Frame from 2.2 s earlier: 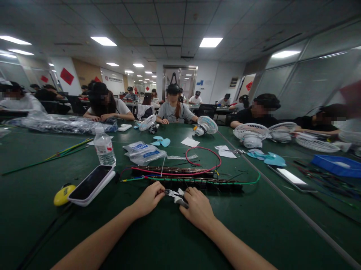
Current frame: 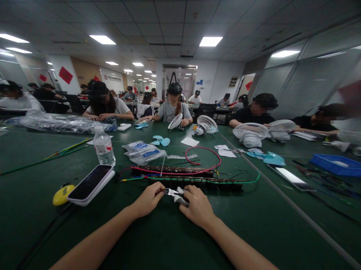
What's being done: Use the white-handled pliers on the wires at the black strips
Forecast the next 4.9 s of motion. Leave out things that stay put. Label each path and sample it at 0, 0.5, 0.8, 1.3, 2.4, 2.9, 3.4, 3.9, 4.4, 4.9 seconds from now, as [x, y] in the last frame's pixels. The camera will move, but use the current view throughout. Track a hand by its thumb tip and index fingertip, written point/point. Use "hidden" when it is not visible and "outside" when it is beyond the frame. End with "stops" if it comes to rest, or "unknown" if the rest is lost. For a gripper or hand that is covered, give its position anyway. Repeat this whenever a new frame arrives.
right hand: [182, 204]/[183, 199] [182, 203]/[182, 199] [181, 204]/[183, 201] [182, 204]/[184, 202] [183, 205]/[184, 202] [182, 203]/[184, 201] [185, 197]/[186, 199] [183, 202]/[183, 199] stops

